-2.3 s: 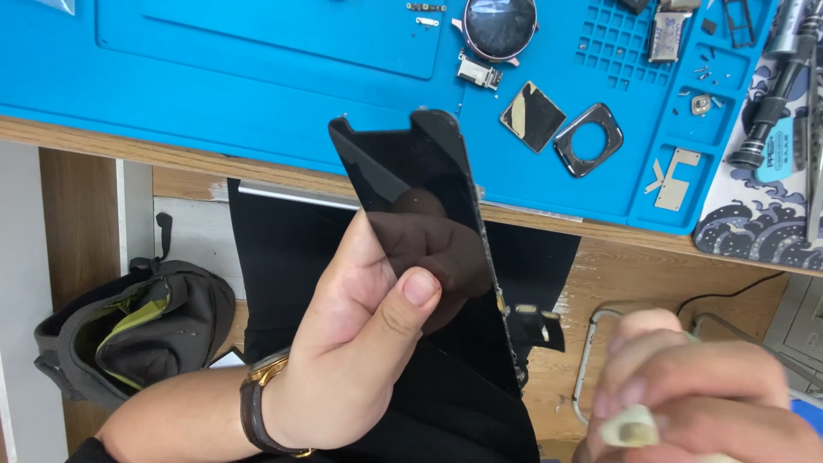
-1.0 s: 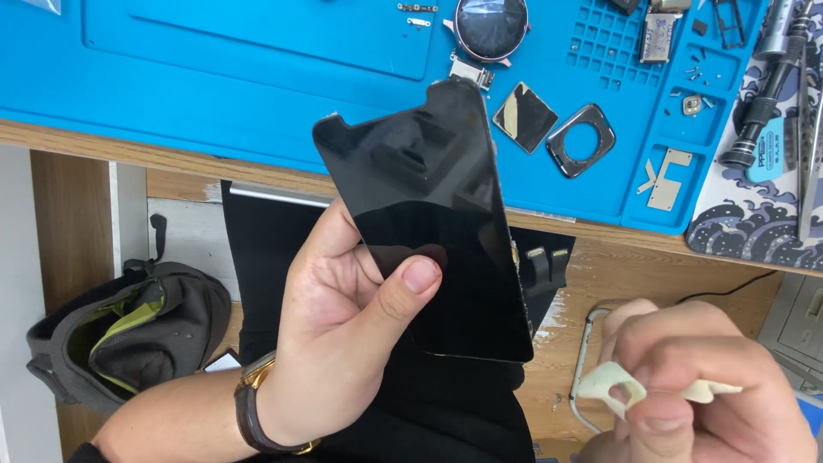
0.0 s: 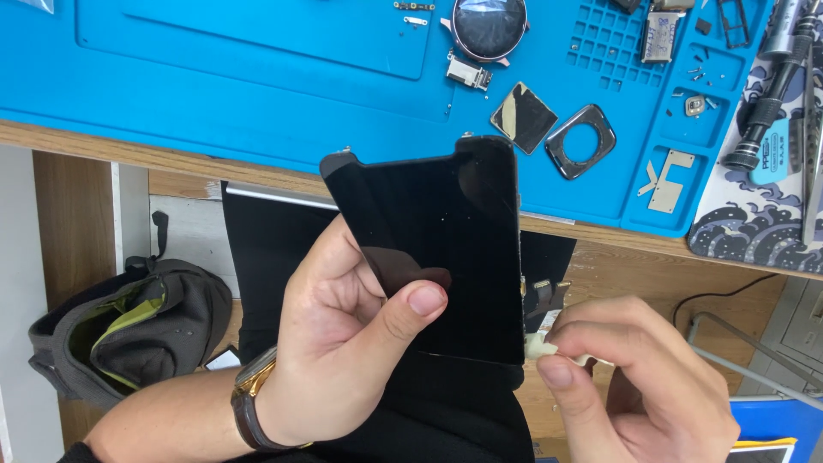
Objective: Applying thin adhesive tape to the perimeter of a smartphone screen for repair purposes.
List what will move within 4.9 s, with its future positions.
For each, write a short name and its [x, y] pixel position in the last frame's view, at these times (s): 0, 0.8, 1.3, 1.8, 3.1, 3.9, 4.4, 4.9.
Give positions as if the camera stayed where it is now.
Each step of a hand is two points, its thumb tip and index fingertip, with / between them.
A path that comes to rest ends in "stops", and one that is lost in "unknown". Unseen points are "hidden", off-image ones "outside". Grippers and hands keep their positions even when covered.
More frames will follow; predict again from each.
black smartphone screen: [444, 251] [453, 250] [452, 257] [458, 255] [451, 255] [476, 293] [459, 275] [468, 282]
crumpled piece of cream tape: [545, 349] [548, 393] [567, 392] [548, 392] [613, 440] [543, 408] [589, 445] [536, 418]
left hand: [432, 290]/[420, 233] [443, 282]/[444, 225] [440, 285]/[441, 231] [446, 289]/[445, 238] [441, 287]/[444, 228] [452, 326]/[428, 305] [445, 310]/[435, 270] [446, 320]/[432, 297]
right hand: [547, 334]/[549, 348] [552, 384]/[551, 389] [552, 379]/[557, 413] [555, 382]/[562, 416] [597, 431]/[581, 429] [527, 395]/[543, 431] [577, 446]/[576, 453] [507, 417]/[532, 427]

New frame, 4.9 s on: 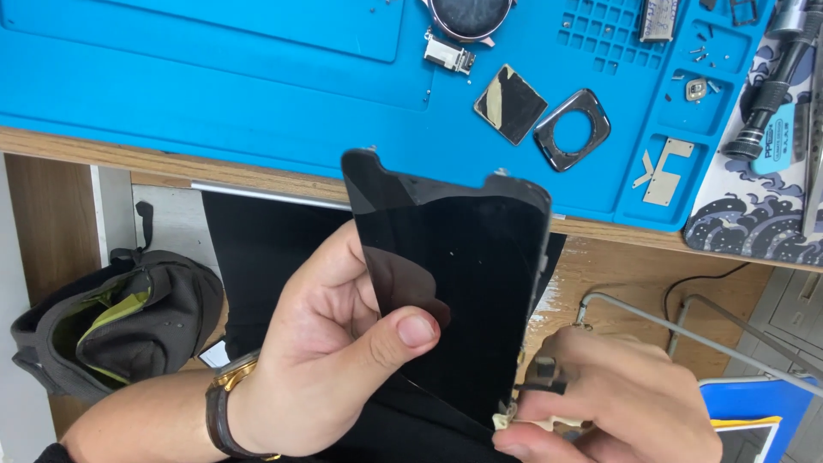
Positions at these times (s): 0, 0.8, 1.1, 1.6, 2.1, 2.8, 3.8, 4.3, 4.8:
black smartphone screen: [453, 283] [443, 277] [423, 258] [422, 249] [437, 259] [428, 264] [442, 287] [430, 272] [412, 256]
crumpled piece of cream tape: [525, 422] [520, 415] [610, 457] [599, 435] [561, 422] [528, 391] [531, 377] [546, 381] [562, 386]
left hand: [428, 324]/[415, 298] [420, 312]/[414, 274] [405, 295]/[410, 243] [411, 285]/[416, 205] [416, 293]/[425, 223] [407, 298]/[411, 239] [413, 322]/[395, 309] [401, 310]/[384, 289] [400, 299]/[386, 274]
right hand: [494, 421]/[521, 430] [504, 416]/[536, 437] outside/[623, 458] outside/[599, 433] [548, 430]/[561, 424] [510, 389]/[519, 386] [520, 368]/[516, 379] [523, 368]/[528, 364] [536, 370]/[538, 372]

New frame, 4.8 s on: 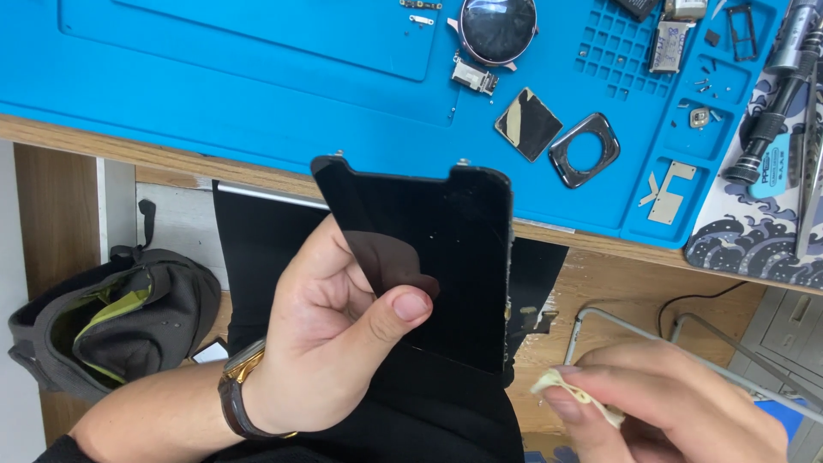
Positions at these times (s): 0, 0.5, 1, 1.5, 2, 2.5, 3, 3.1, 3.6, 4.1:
black smartphone screen: [431, 261] [451, 272] [455, 265] [463, 272] [454, 262] [471, 262] [483, 258] [486, 256] [493, 261] [503, 276]
crumpled piece of cream tape: [566, 390] [529, 380] [588, 377] [528, 380] [591, 396] [585, 402] [585, 374] [573, 373] [607, 396] [590, 388]
left hand: [419, 301]/[405, 277] [428, 306]/[412, 284] [437, 301]/[420, 283] [437, 304]/[421, 288] [435, 295]/[419, 280] [448, 298]/[449, 248] [460, 293]/[468, 231] [458, 289]/[467, 229] [468, 289]/[483, 240] [476, 299]/[494, 247]
right hand: [542, 374]/[544, 376] [509, 377]/[526, 376] [551, 377]/[567, 363] [514, 377]/[523, 383] [553, 397]/[560, 382] [550, 386]/[567, 391] [554, 356]/[572, 369] [540, 356]/[558, 371] [583, 386]/[599, 373] [584, 383]/[596, 367]

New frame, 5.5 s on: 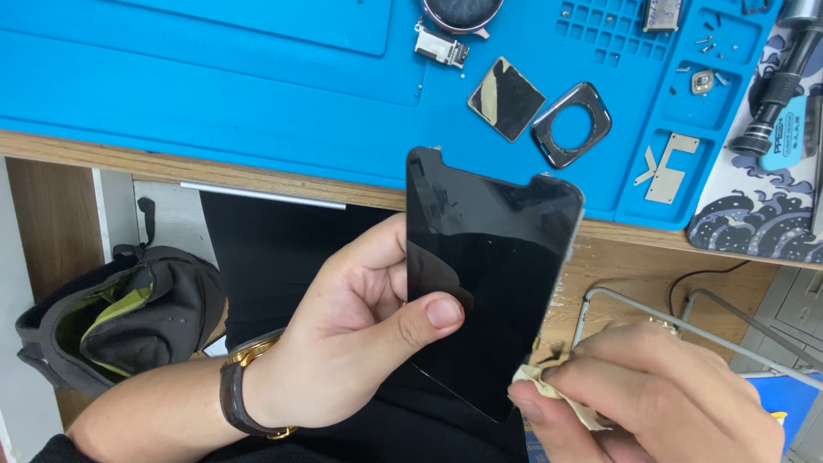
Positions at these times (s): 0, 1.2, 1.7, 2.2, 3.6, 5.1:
black smartphone screen: [480, 283] [474, 276] [480, 276] [481, 276] [453, 334] [456, 318]
crumpled piece of cream tape: [547, 387] [600, 406] [549, 376] [639, 426] [528, 403] [520, 393]
left hand: [451, 304]/[461, 263] [451, 306]/[447, 282] [452, 305]/[453, 272] [455, 305]/[464, 263] [421, 369]/[403, 356] [423, 352]/[407, 340]
right hand: [530, 382]/[555, 418] [559, 417]/[612, 443] [523, 374]/[552, 409] [604, 430]/[619, 415] [506, 390]/[530, 406] [539, 382]/[524, 381]

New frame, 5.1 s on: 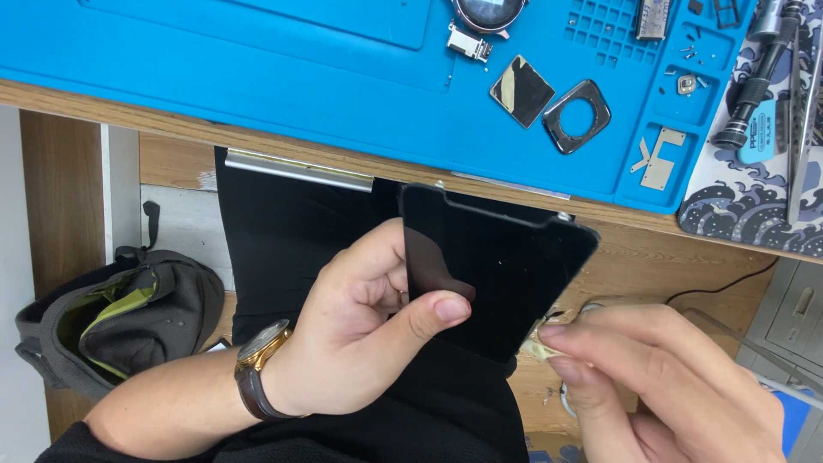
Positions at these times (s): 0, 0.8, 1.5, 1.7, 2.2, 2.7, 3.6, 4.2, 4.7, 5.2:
black smartphone screen: [486, 273] [485, 274] [487, 277] [473, 263] [483, 260] [468, 249] [496, 281] [505, 283] [511, 282] [512, 280]
crumpled piece of cream tape: [540, 346] [538, 328] [533, 343] [577, 349] [582, 344] [619, 365] [527, 371] [540, 371] [559, 365] [571, 361]
left hand: [457, 301]/[441, 294] [457, 300]/[440, 297] [457, 306]/[441, 300] [449, 292]/[430, 290] [458, 292]/[437, 285] [451, 281]/[441, 267] [467, 291]/[497, 236] [476, 288]/[511, 232] [482, 290]/[517, 229] [486, 287]/[518, 234]
right hand: [557, 335]/[543, 335] [530, 324]/[542, 313] [536, 353]/[536, 343] [538, 349]/[543, 339] [596, 345]/[604, 345] [605, 360]/[614, 355] [633, 409]/[602, 366] [612, 440]/[592, 364] [627, 428]/[608, 369] [617, 393]/[612, 347]

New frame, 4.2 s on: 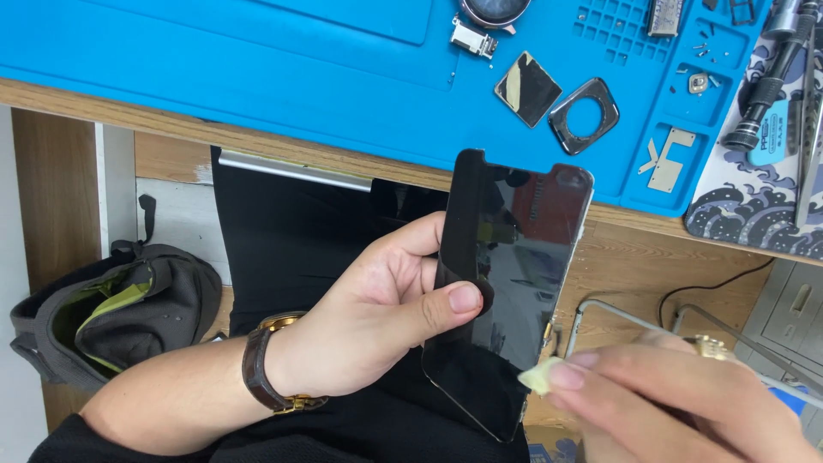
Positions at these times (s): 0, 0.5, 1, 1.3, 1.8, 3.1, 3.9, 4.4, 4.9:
black smartphone screen: [504, 289] [511, 288] [511, 286] [512, 286] [510, 287] [516, 282] [514, 284] [515, 279] [519, 268]
crumpled piece of cream tape: [539, 377] [558, 371] [571, 368] [611, 378] [609, 375] [610, 376] [622, 378] [547, 351] [587, 361]
left hand: [475, 295]/[512, 236] [480, 297]/[517, 233] [484, 295]/[518, 238] [486, 295]/[519, 236] [483, 295]/[517, 232] [486, 295]/[515, 236] [486, 293]/[516, 237] [490, 297]/[511, 250] [486, 295]/[496, 251]
right hand: [611, 448]/[592, 371] [626, 436]/[608, 376] [617, 402]/[613, 355] [595, 417]/[594, 351] [595, 386]/[568, 373] [618, 382]/[618, 366] [612, 430]/[611, 365] [605, 388]/[621, 364] [592, 360]/[590, 353]

